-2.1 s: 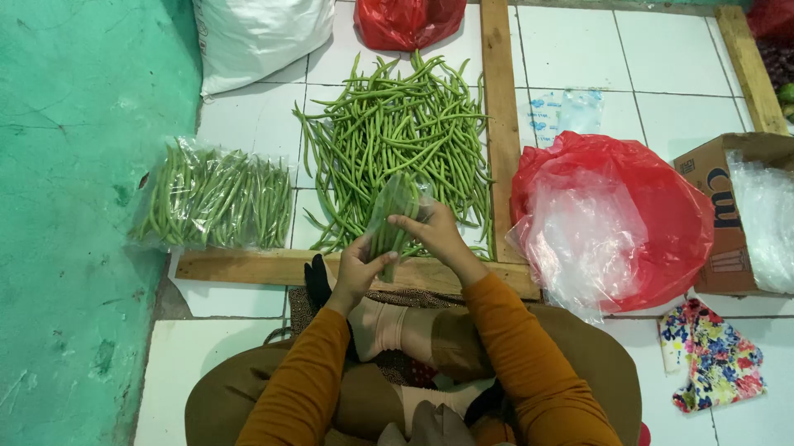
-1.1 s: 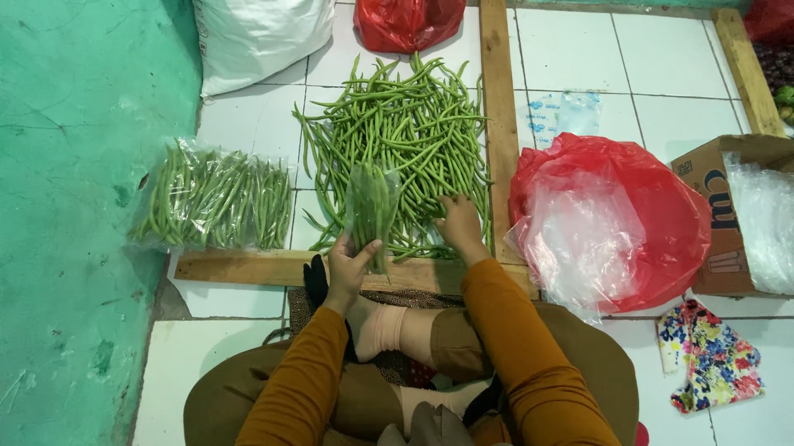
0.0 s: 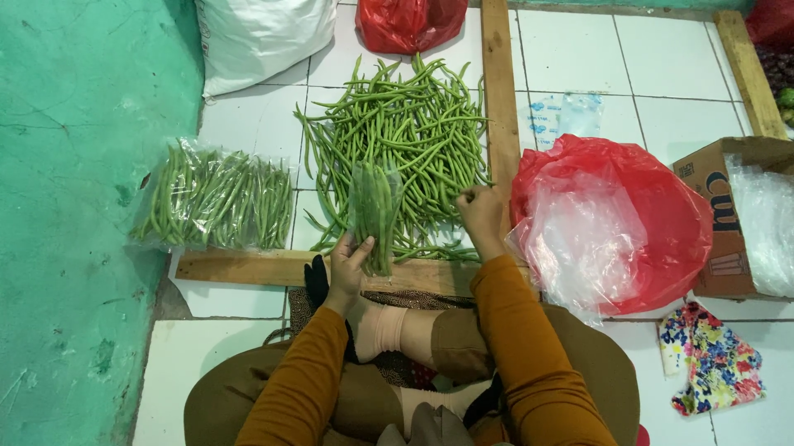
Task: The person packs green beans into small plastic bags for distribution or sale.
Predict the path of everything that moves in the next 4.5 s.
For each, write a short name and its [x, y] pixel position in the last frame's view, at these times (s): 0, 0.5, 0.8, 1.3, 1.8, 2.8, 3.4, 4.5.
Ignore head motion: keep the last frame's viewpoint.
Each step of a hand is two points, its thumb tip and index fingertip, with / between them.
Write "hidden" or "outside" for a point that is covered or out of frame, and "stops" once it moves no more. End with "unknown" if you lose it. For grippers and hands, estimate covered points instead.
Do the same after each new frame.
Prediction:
clear plastic bag filled with green beans: [375, 217] [382, 219] [393, 222] [398, 225] [399, 226] [400, 226] [396, 227] [390, 230]
green bean: [452, 186] [459, 166] [472, 178] [449, 183] [440, 188] [410, 203] hidden hidden
left hand: [371, 239]/[370, 224] [371, 239]/[371, 225] [378, 241]/[380, 229] [382, 246]/[384, 235] stops
right hand: [465, 199]/[463, 194] [516, 151]/[504, 154] [520, 152]/[508, 156] [478, 160]/[477, 167] [469, 165]/[467, 172] [432, 183]/[419, 182] [420, 195]/[424, 196] [399, 220]/[406, 223]

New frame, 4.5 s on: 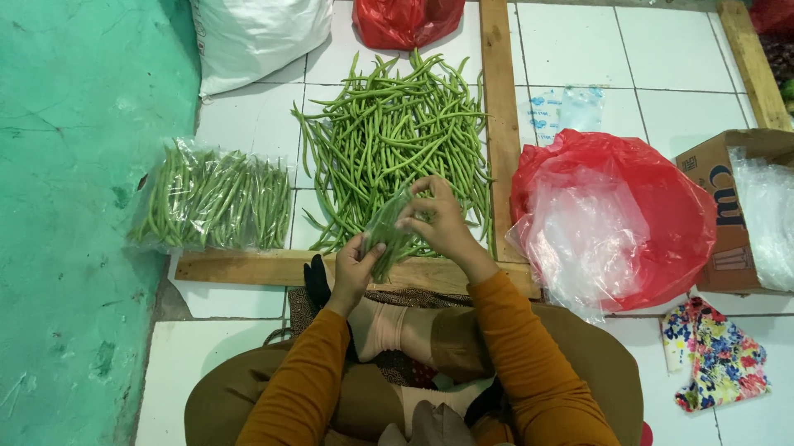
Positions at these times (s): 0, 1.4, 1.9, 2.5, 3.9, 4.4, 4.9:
clear plastic bag filled with green beans: [390, 230] [381, 224] [380, 226] [382, 225] [389, 222] [359, 212] [359, 212]
right hand: [398, 220]/[405, 223] [408, 205]/[413, 185] [399, 219]/[401, 218] [393, 220]/[402, 221] [385, 225]/[389, 218] [411, 204]/[413, 197] [435, 236]/[444, 234]

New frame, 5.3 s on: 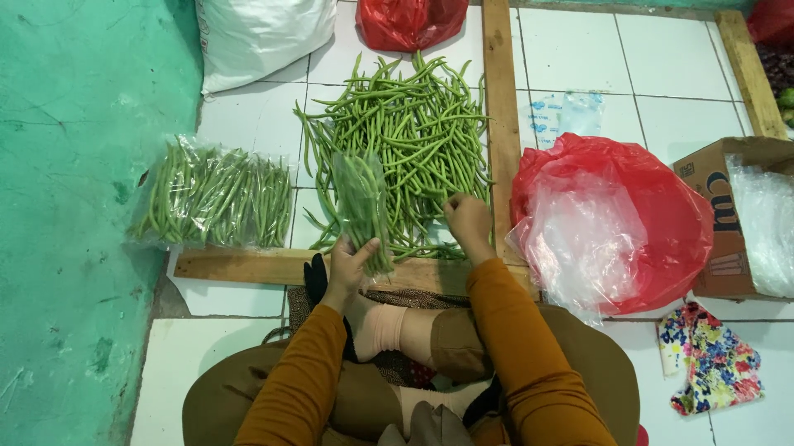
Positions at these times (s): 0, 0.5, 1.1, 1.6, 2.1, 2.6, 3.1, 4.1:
clear plastic bag filled with green beans: [362, 211] [370, 214] [398, 226] [414, 230] [406, 228] [401, 228] [399, 219] [359, 204]
long green bean: [434, 193] [468, 174] [486, 175] [460, 193] [423, 216] hidden hidden hidden
left hand: [379, 241]/[372, 231] [383, 247]/[378, 235] [395, 255]/[393, 246] [398, 257]/[400, 255] [385, 246]/[394, 241] [383, 241]/[391, 238] [393, 249]/[391, 239] [379, 254]/[373, 242]
right hand: [446, 207]/[449, 206] [497, 156]/[497, 160] [554, 150]/[550, 153] [495, 154]/[504, 151] [424, 194]/[429, 188] [414, 208]/[416, 202] [431, 191]/[435, 189] [372, 223]/[380, 216]

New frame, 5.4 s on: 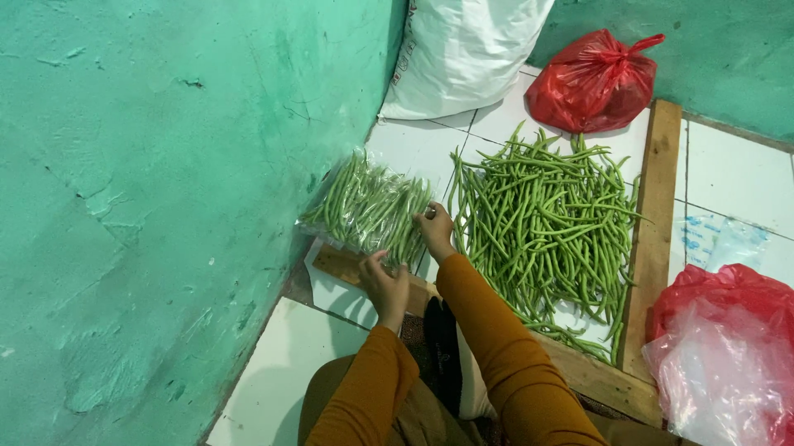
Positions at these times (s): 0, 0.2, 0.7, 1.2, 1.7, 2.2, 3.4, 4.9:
clear plastic bag filled with green beans: [407, 227] [404, 230] [411, 228] [437, 223] stops
small clear plastic bag: hidden hidden hidden hidden hidden hidden [667, 361] [533, 294]
left hand: [405, 266]/[386, 255] [419, 286]/[405, 259] [420, 294]/[407, 261] [449, 301]/[448, 275] [540, 321]/[547, 302] [626, 362]/[647, 347] [625, 376]/[642, 359] [527, 292]/[521, 294]
right hand: [415, 215]/[431, 205] [408, 222]/[427, 194] [424, 252]/[412, 226] [559, 306]/[558, 278] [655, 347]/[671, 332] [636, 356]/[661, 338] [727, 350]/[727, 352] [594, 282]/[592, 265]

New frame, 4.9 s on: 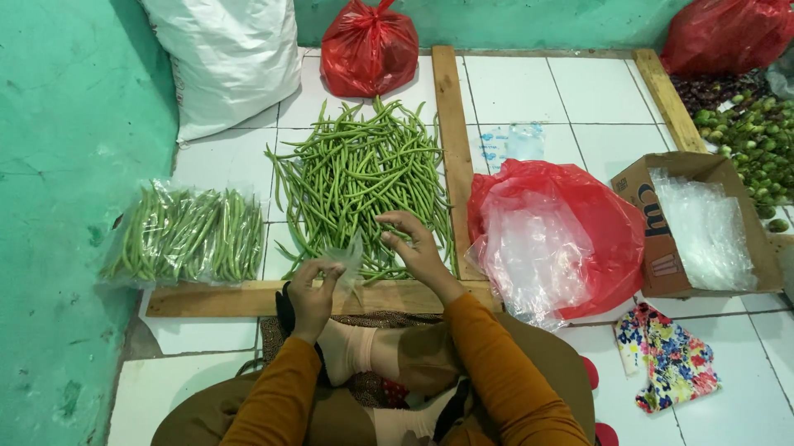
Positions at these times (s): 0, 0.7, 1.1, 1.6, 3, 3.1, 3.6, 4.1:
small clear plastic bag: [349, 263] [361, 258] [361, 245] [348, 247] [356, 249] [356, 248] [352, 258] [355, 261]
curved green bean: hidden hidden hidden [375, 274] [396, 207] [375, 223] [355, 244] [355, 246]
left hand: [341, 264]/[338, 268] [355, 264]/[352, 264] [341, 257]/[343, 253] [339, 256]/[337, 254] [343, 259]/[344, 256] stops
right hand: [384, 231]/[376, 217] [376, 255]/[370, 249] [397, 221]/[393, 209] [383, 282]/[371, 266] [414, 214]/[423, 208] [395, 226]/[396, 218] [371, 244]/[363, 235] [371, 246]/[358, 236]

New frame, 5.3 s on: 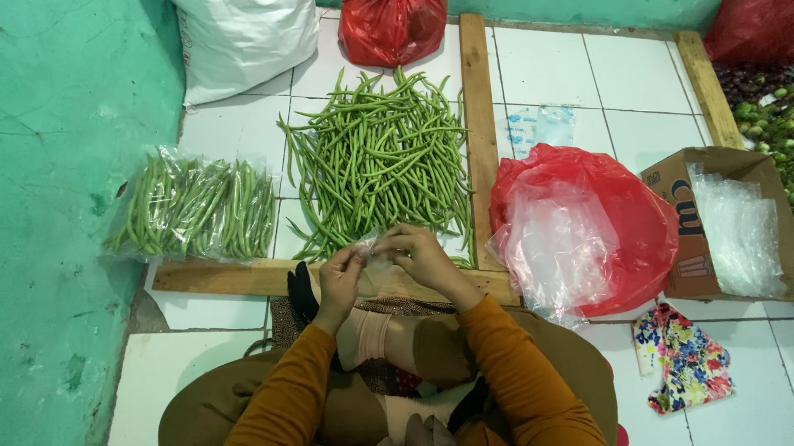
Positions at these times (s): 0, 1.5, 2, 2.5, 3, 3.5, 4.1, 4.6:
small clear plastic bag: [376, 261] [347, 222] [355, 224] [357, 225] [360, 225] [370, 229] [369, 230] [378, 231]
curved green bean: hidden [338, 237] [342, 238] [346, 237] [348, 238] [357, 243] [356, 242] [362, 246]
green bean: hidden hidden [393, 256] [406, 217] [454, 181] [427, 183] [422, 193] [393, 219]
left hand: [363, 250]/[370, 251] [344, 240]/[346, 231] [348, 241]/[351, 231] [350, 243]/[349, 231] [353, 243]/[352, 233] [361, 246]/[358, 236] [359, 247]/[360, 238] [367, 250]/[367, 237]
right hand: [383, 255]/[376, 251] [397, 248]/[391, 238] [390, 265]/[385, 254] [415, 221]/[409, 214] [473, 178]/[475, 172] [470, 187]/[470, 178] [456, 192]/[456, 183] [415, 210]/[420, 209]

